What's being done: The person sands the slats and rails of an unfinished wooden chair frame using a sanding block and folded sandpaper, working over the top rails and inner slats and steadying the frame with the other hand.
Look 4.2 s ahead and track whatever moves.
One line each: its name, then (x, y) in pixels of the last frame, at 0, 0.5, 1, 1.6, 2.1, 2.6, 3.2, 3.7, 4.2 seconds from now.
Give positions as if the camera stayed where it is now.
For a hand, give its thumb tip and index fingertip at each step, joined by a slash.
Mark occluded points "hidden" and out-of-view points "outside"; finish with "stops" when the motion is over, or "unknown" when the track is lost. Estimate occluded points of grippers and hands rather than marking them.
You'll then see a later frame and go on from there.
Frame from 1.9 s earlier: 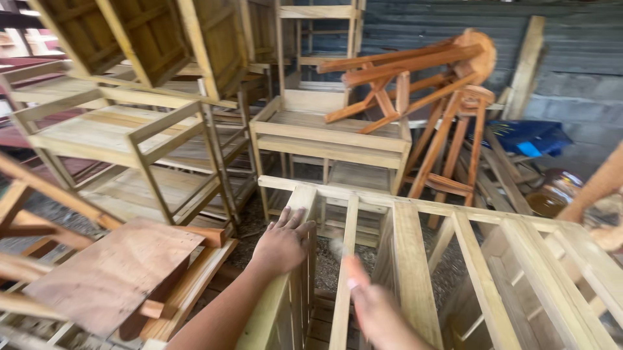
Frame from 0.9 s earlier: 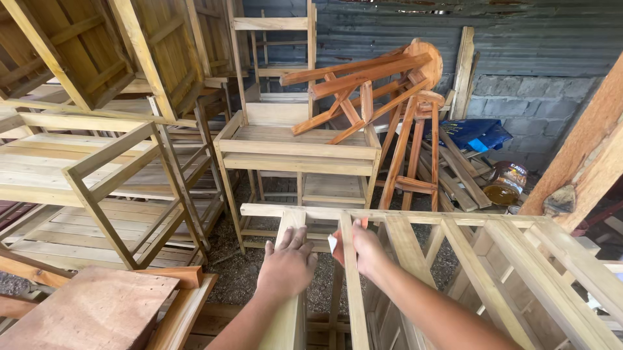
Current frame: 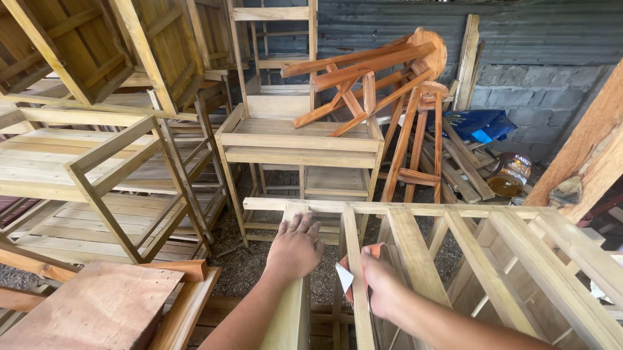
folded orange sandpaper with white backing: (350, 275) (350, 248) (349, 249) (350, 261) (351, 240) (346, 234) (351, 239) (346, 238) (345, 249)
left hand: (322, 241)/(316, 220) (294, 214)/(265, 203) (288, 216)/(264, 199) (319, 237)/(300, 210) (314, 242)/(305, 213) (309, 242)/(301, 214) (310, 245)/(305, 217) (310, 244)/(305, 215) (308, 239)/(304, 213)
right hand: (363, 241)/(341, 257) (363, 222)/(340, 237) (364, 221)/(341, 236) (364, 223)/(336, 245) (362, 205)/(338, 220) (355, 207)/(334, 216) (355, 220)/(346, 225) (354, 207)/(336, 219) (355, 220)/(337, 235)

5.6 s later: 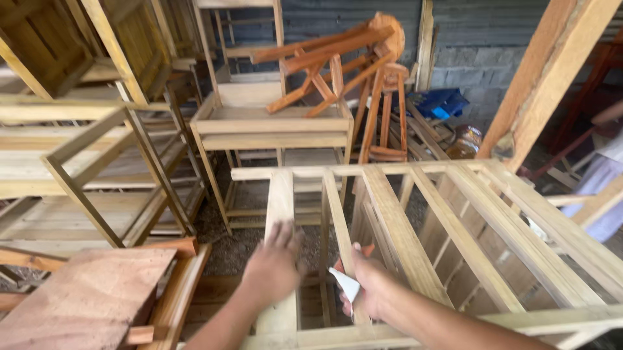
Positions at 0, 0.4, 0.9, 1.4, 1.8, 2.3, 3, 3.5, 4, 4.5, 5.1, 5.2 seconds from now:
folded orange sandpaper with white backing: (349, 282) (330, 209) (350, 273) (330, 200) (373, 282) (352, 242) (333, 186) (335, 196) (335, 201) (340, 229) (382, 292) (373, 277)
left hand: (300, 258)/(296, 226) (299, 268)/(298, 237) (306, 237)/(306, 218) (304, 233)/(306, 222) (306, 234)/(306, 219) (307, 237)/(309, 222) (303, 236)/(305, 222) (307, 236)/(306, 216) (308, 241)/(302, 209) (306, 242)/(303, 214) (311, 236)/(307, 211) (312, 235)/(308, 211)
right hand: (356, 242)/(339, 268) (336, 177)/(317, 197) (354, 234)/(337, 253) (335, 173)/(317, 189) (378, 238)/(366, 244) (335, 286)/(331, 265) (318, 194)/(321, 178) (325, 205)/(323, 192) (331, 210)/(328, 201) (342, 238)/(329, 225) (344, 325)/(362, 331) (337, 294)/(357, 298)

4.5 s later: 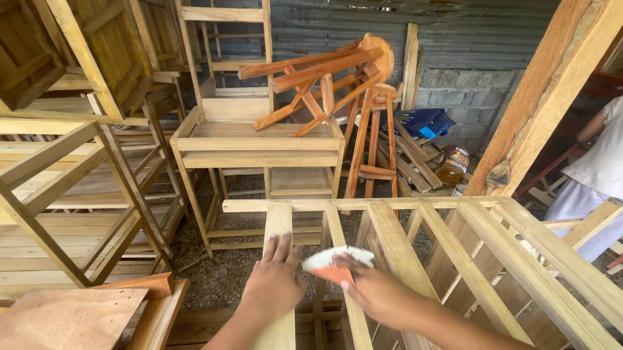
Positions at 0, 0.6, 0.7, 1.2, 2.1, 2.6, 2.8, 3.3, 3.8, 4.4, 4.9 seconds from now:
folded orange sandpaper with white backing: (337, 264) (384, 337) (373, 319) (354, 272) (327, 226) (326, 228) (322, 214) (324, 210) (321, 209) (328, 239) (332, 281)
left hand: (299, 279)/(294, 245) (304, 271)/(299, 242) (305, 270)/(300, 242) (307, 272)/(302, 245) (296, 269)/(292, 245) (296, 252)/(292, 226) (294, 252)/(291, 228) (297, 255)/(294, 233) (297, 255)/(295, 235) (299, 253)/(297, 232) (295, 247)/(295, 231)
right hand: (340, 276)/(324, 259) outside (335, 342)/(356, 343) (347, 293)/(358, 288) (334, 243)/(342, 250) (331, 240)/(339, 245) (324, 227)/(332, 236) (323, 222)/(328, 238) (315, 213)/(327, 231) (329, 250)/(336, 245) (343, 306)/(345, 311)

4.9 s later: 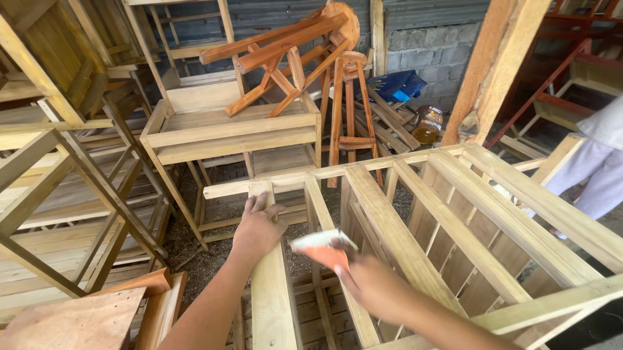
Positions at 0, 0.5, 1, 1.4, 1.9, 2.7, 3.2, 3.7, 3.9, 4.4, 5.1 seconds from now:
folded orange sandpaper with white backing: (324, 249) (370, 242) (306, 267) (296, 261) (288, 265) (294, 329) (284, 249) (279, 201) (293, 224) (314, 186) (338, 184)
left hand: (285, 224)/(283, 209) (354, 247)/(356, 220) (334, 298)/(337, 265) (326, 282)/(325, 251) (320, 281)/(313, 251) (328, 334)/(331, 295) (310, 260)/(308, 229) (309, 194)/(305, 183) (316, 223)/(313, 203) (352, 158)/(337, 145) (353, 190)/(339, 185)
right hand: (337, 269)/(340, 274) (397, 229)/(382, 218) (372, 259)/(367, 221) (373, 261)/(361, 222) (357, 253)/(347, 218) (349, 244)/(336, 210) (350, 230)/(336, 199) (352, 231)/(342, 197) (349, 229)/(342, 196) (357, 206)/(357, 186) (364, 200)/(364, 191)

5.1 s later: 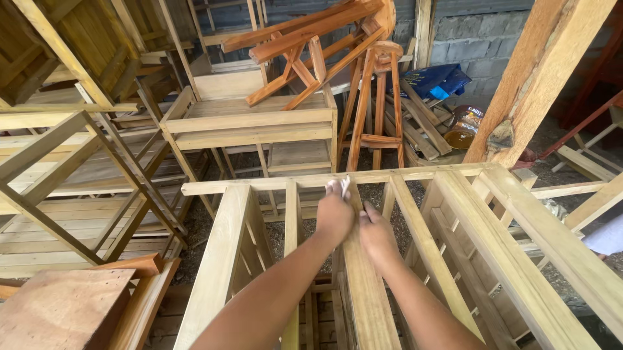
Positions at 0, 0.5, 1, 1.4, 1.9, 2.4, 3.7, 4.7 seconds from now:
folded orange sandpaper with white backing: (337, 189) (339, 192) (338, 194) (344, 228) (345, 214) (339, 225) (331, 253) (340, 321)
left hand: (351, 198)/(339, 189) (361, 213)/(352, 192) (357, 201)/(345, 180) (367, 249)/(357, 220) (365, 221)/(349, 199) (364, 228)/(349, 201) (373, 275)/(367, 245) outside/(390, 330)
right hand: (363, 210)/(367, 199) (373, 203)/(367, 198) (375, 202)/(365, 192) (362, 204)/(358, 187) (368, 263)/(370, 236) (381, 316)/(380, 276) (413, 301)/(403, 274) (402, 277)/(438, 246)

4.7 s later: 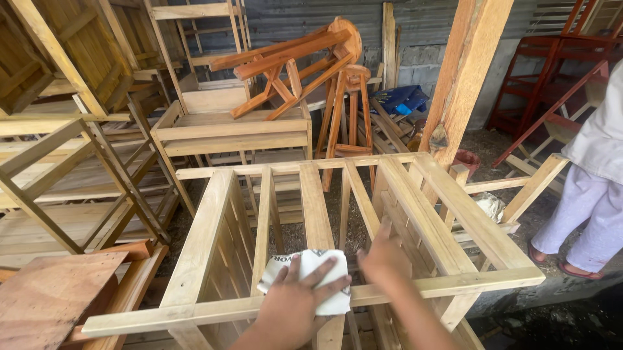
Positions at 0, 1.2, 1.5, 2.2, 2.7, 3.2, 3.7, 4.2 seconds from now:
folded orange sandpaper with white backing: (305, 279) (305, 212) (308, 271) (305, 224) (302, 221) (294, 236) (286, 227) (284, 238)
left hand: (330, 326)/(345, 284) (327, 219)/(321, 203) (314, 287)/(328, 255) (325, 246)/(332, 232) (323, 252)/(328, 238) (312, 263)/(321, 243) (322, 250)/(311, 238) (325, 259)/(314, 250)
right hand: (358, 250)/(386, 223) (370, 240)/(381, 230) (372, 240)/(382, 225) (373, 239)/(380, 230) (368, 236)/(378, 230) (360, 239)/(369, 226) (354, 244)/(363, 224) (357, 243)/(364, 224)

